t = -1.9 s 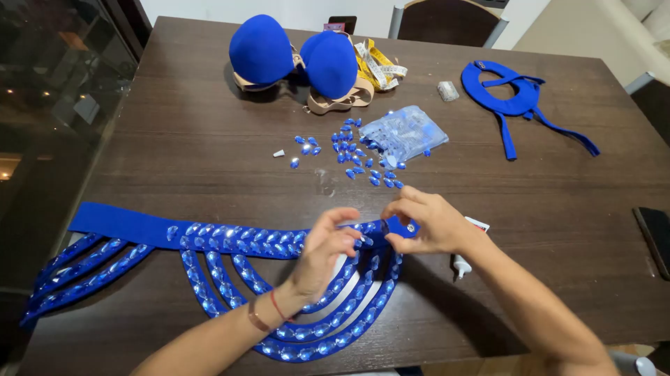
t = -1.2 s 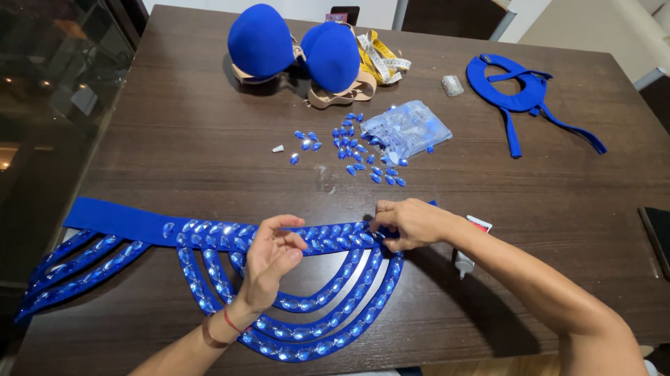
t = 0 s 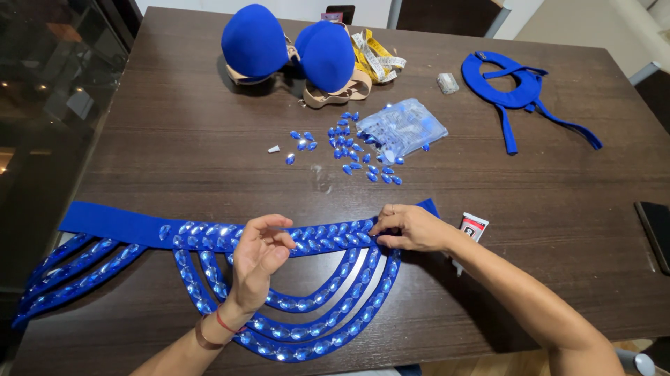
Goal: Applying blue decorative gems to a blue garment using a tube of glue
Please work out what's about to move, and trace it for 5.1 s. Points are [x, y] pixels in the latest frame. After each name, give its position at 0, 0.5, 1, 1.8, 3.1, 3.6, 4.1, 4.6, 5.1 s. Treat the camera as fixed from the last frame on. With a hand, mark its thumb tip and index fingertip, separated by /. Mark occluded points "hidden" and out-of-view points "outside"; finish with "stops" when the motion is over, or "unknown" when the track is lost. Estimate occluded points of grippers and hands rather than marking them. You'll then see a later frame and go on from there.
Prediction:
clear plastic gem bag: [403, 127] [403, 127] [403, 127] [403, 127] [387, 124] [390, 106] [410, 132] stops
blue teardrop gem: hidden hidden hidden hidden hidden hidden hidden [365, 139] [382, 140]
left hand: [285, 249]/[282, 219] [287, 247]/[280, 221] [251, 227]/[264, 255] [253, 222]/[267, 243] [256, 219]/[269, 230] [260, 219]/[271, 230] [261, 220]/[267, 222] [290, 226]/[288, 220] [358, 165]/[361, 165]
right hand: [376, 241]/[371, 233] [380, 188]/[383, 186] [366, 125]/[371, 126] [415, 179]/[428, 174] [418, 116]/[421, 112] [432, 86]/[434, 83] [361, 143]/[357, 128] [368, 149]/[366, 138] [385, 147]/[382, 129]

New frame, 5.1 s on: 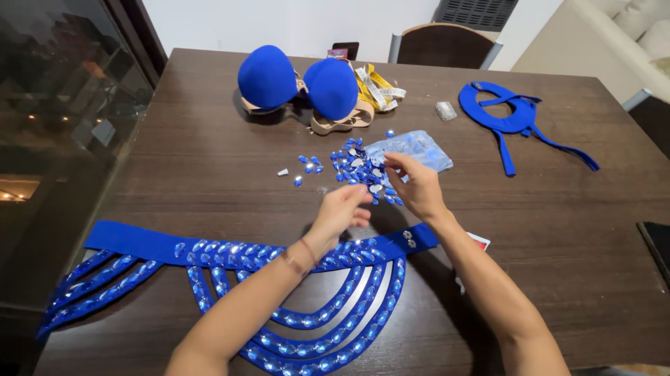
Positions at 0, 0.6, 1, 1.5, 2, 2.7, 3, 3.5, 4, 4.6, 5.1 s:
white and red glue tube: [476, 249] [476, 249] [476, 249] [473, 260] [471, 254] [440, 287] [438, 291] [442, 288] [444, 293] [465, 282] [472, 263]
blue teardrop gem: [384, 164] [377, 205] [377, 259] [359, 242] [369, 254] [374, 264] [374, 265] [375, 266] [375, 265] [373, 263] [374, 255]
left hand: [361, 187]/[364, 188] [376, 207]/[382, 213] [379, 266]/[381, 260] [360, 251]/[359, 235] [372, 262]/[370, 242] [374, 275]/[377, 260] [374, 274]/[377, 258] [375, 276]/[377, 260] [374, 275]/[377, 259] [373, 274]/[375, 258] [373, 267]/[370, 247]
right hand: [386, 171]/[383, 154] [378, 213]/[380, 202] [391, 270]/[404, 251] [455, 266]/[487, 236] [454, 255]/[467, 243] [410, 269]/[411, 261] [407, 275]/[412, 269] [414, 269]/[417, 267] [418, 276]/[420, 274] [433, 267]/[443, 265] [468, 269]/[527, 242]

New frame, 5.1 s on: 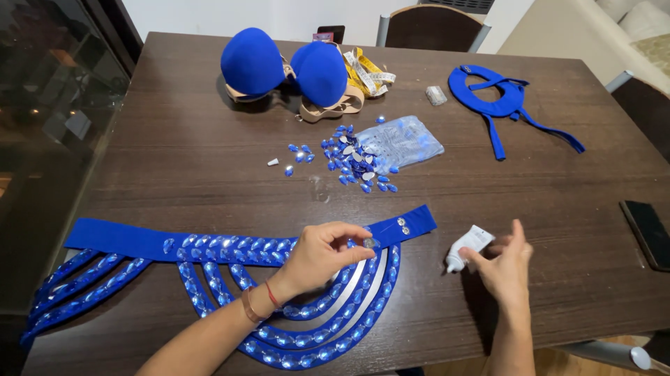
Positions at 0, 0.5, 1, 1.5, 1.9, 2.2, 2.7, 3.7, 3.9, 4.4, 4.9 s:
blue teardrop gem: [371, 242] [379, 277] [378, 284] [390, 257] [375, 229] stops
left hand: [371, 254]/[367, 235] [377, 286]/[377, 276] [382, 299]/[374, 295] [387, 264]/[381, 258] [348, 240]/[349, 231] [345, 241]/[348, 232] [342, 240]/[343, 231] [341, 237]/[340, 228] [342, 238]/[341, 229] [329, 227]/[327, 224] [354, 163]/[356, 153]
right hand: [462, 252]/[519, 223] [382, 295]/[385, 270] [385, 293]/[377, 281] [392, 259]/[395, 244] [376, 238]/[379, 223] [377, 238]/[379, 223] [379, 235]/[378, 222] [384, 225]/[381, 219] [377, 232]/[375, 225] [454, 232]/[490, 218] [454, 242]/[489, 227]

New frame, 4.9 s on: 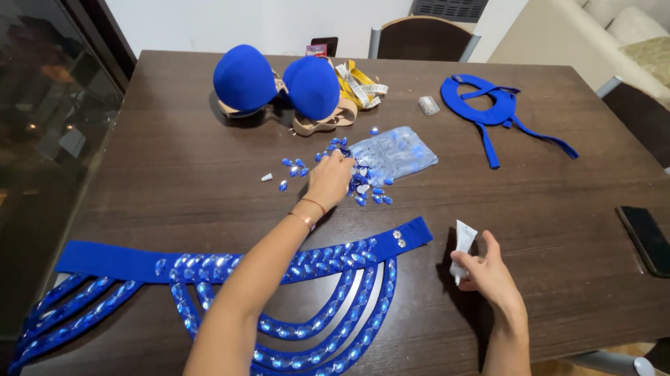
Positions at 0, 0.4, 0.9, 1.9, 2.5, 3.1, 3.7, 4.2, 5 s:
white and red glue tube: [463, 250] [498, 240] [457, 259] [416, 308] [430, 320] [427, 328] [431, 335] [462, 269] [464, 268]
blue teardrop gem: hidden hidden [351, 252] [362, 324] [357, 305] [358, 308] [357, 309] [348, 311] [371, 321]
left hand: [349, 176]/[351, 167] [346, 173]/[348, 179] [349, 262]/[350, 252] [373, 336]/[363, 313] [362, 317]/[353, 301] [363, 320]/[354, 306] [361, 321]/[351, 306] [355, 321]/[343, 307] [368, 332]/[369, 304]
right hand: [451, 253]/[486, 237] [487, 250]/[486, 225] [445, 258]/[446, 252] [406, 316]/[407, 293] [399, 304]/[406, 298] [392, 310]/[402, 306] [393, 314]/[403, 312] [435, 276]/[455, 260] [378, 335]/[372, 313]

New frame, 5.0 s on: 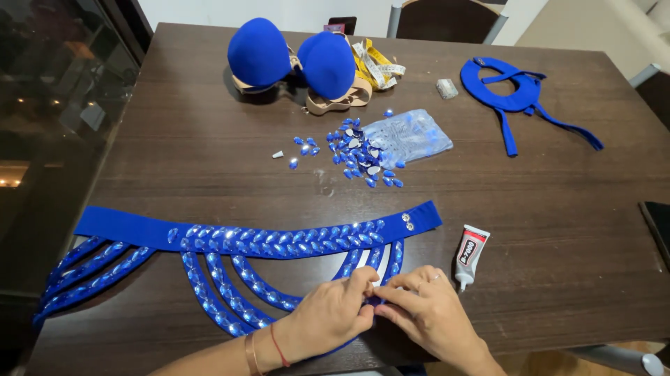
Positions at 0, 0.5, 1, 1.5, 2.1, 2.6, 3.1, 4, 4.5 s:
white and red glue tube: [469, 255] [469, 255] [469, 255] [469, 255] [469, 255] [469, 255] [469, 255] [473, 251] [459, 220]
blue teardrop gem: [373, 295] [380, 289] [399, 247] [388, 237] [388, 241] [386, 239] [388, 235] [385, 235] hidden
left hand: [369, 305]/[372, 278] [373, 295]/[381, 269] [382, 260]/[387, 221] [356, 243]/[367, 225] [372, 249]/[385, 238] [347, 213]/[354, 196] [354, 162]/[357, 156] [378, 153]/[373, 155] [371, 241]/[373, 233]
right hand: [379, 308]/[374, 287] [383, 299]/[385, 285] [407, 253]/[411, 244] [391, 241]/[398, 235] [392, 245]/[395, 236] [390, 240]/[388, 234] [393, 237]/[391, 229] [460, 252]/[489, 220] [480, 205]/[466, 194]

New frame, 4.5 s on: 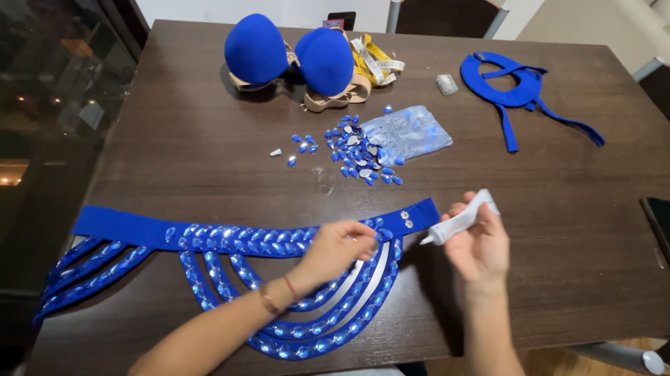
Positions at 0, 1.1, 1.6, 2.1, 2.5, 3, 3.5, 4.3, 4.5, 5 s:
white and red glue tube: [461, 220] [461, 240] [462, 247] [462, 248] [465, 253] [468, 251] [470, 242] [459, 238] stops
blue teardrop gem: [377, 237] [394, 258] [395, 260] [394, 262] [392, 260] [392, 262] [388, 255] [395, 284] [400, 269] [389, 222]
left hand: [371, 242]/[374, 233] [394, 268]/[389, 255] [395, 273]/[378, 241] [394, 275]/[379, 245] [394, 272]/[376, 244] [393, 274]/[377, 247] [390, 263]/[378, 248] [391, 280]/[390, 276] [391, 275]/[396, 267] [350, 263]/[346, 253]
right hand: [481, 204]/[467, 194] [505, 206]/[475, 225] [517, 218]/[469, 235] [520, 217]/[469, 235] [524, 223]/[470, 243] [531, 225]/[474, 240] [480, 216]/[476, 215] [412, 290]/[398, 285] [409, 274]/[407, 262] [394, 224]/[390, 221]

